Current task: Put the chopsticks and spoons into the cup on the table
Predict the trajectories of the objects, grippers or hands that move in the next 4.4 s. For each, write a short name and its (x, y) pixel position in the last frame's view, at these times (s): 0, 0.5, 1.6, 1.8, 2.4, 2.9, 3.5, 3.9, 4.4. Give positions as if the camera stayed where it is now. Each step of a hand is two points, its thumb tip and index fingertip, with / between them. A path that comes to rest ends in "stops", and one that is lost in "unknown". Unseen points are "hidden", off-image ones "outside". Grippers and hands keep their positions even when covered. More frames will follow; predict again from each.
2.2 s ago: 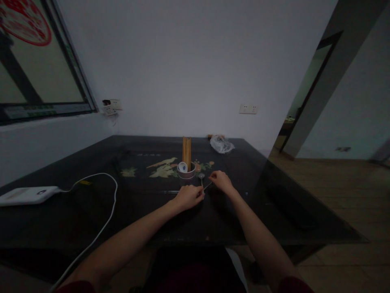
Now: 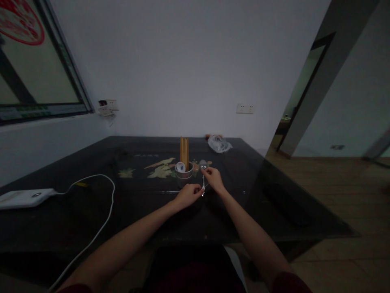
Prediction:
shiny metal spoon: (203, 178) (202, 175) (208, 155) (202, 150) (188, 161) stops
left hand: (204, 190)/(201, 195) (204, 182)/(204, 189) (185, 177)/(176, 164) (188, 182)/(180, 167) (188, 182)/(182, 170) stops
right hand: (202, 170)/(203, 175) (202, 168)/(204, 172) (216, 149)/(215, 152) (209, 144)/(208, 147) (191, 159)/(192, 163) (191, 161)/(192, 164) (192, 161)/(192, 163) (193, 160)/(193, 158) (197, 158)/(196, 158)

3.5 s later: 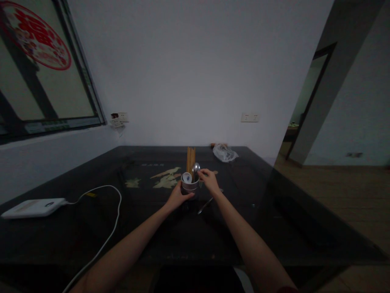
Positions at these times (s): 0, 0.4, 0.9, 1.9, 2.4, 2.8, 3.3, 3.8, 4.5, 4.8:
long slim metal spoon: (208, 203) (208, 203) (208, 203) (208, 203) (208, 203) (208, 203) (217, 194) (217, 195) (218, 198) (218, 186)
left hand: (194, 194)/(188, 180) (194, 194)/(189, 180) (194, 194)/(189, 179) (191, 188)/(182, 172) (182, 179)/(181, 172) (218, 199)/(220, 198) (215, 199)/(213, 194) (215, 198)/(213, 196) (215, 205)/(213, 203) (216, 194)/(216, 195)
right hand: (198, 171)/(198, 174) (199, 171)/(199, 168) (203, 169)/(202, 168) (223, 176)/(221, 180) (222, 177)/(220, 182) (223, 178)/(221, 183) (223, 181)/(222, 186) (227, 184)/(227, 186) stops

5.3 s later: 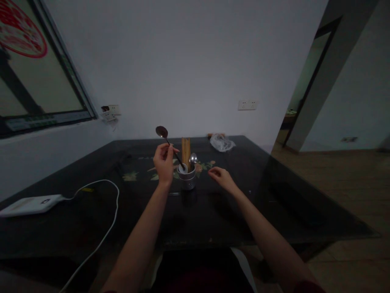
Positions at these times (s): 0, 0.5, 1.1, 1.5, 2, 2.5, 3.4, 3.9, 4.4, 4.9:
long slim metal spoon: (171, 147) (183, 151) (187, 157) (188, 160) (190, 159) (190, 157) (190, 157) (191, 156) (193, 156) (195, 156)
left hand: (173, 147)/(172, 147) (185, 153)/(184, 152) (188, 159)/(187, 159) (188, 161)/(187, 163) (187, 161)/(185, 159) (182, 157)/(183, 155) (177, 167)/(182, 167) (180, 168)/(187, 169) (181, 172)/(186, 170) (185, 176)/(189, 172)
right hand: (209, 174)/(208, 174) (187, 184)/(190, 166) (186, 183)/(191, 165) (187, 182)/(190, 167) (188, 182)/(190, 168) (187, 183)/(191, 166) (188, 186)/(193, 165) (186, 186)/(192, 166) (187, 185)/(195, 166) (188, 185)/(195, 171)

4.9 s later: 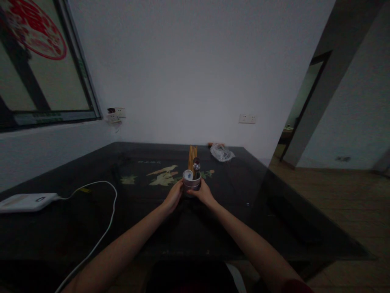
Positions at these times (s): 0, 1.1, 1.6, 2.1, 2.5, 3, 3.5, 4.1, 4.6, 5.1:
gray utensil cup: (192, 183) (231, 183) (233, 182) stops
shiny metal spoon: (197, 168) (236, 169) (239, 169) stops
long slim metal spoon: (196, 164) (237, 164) (242, 166) stops
left hand: (185, 183)/(189, 179) (226, 189)/(226, 179) (227, 193)/(227, 181) (229, 196)/(227, 181) (229, 196)/(227, 182) (229, 196)/(227, 183) (228, 196)/(227, 182) (218, 179)/(221, 176) (196, 206)/(195, 209) (199, 210)/(196, 213)
right hand: (188, 192)/(195, 179) (226, 189)/(232, 180) (229, 188)/(235, 180) (229, 189)/(235, 180) (230, 189)/(235, 179) (230, 190)/(236, 179) (231, 190)/(236, 179) (244, 196)/(245, 190) (203, 207)/(203, 208) (204, 204)/(207, 210)

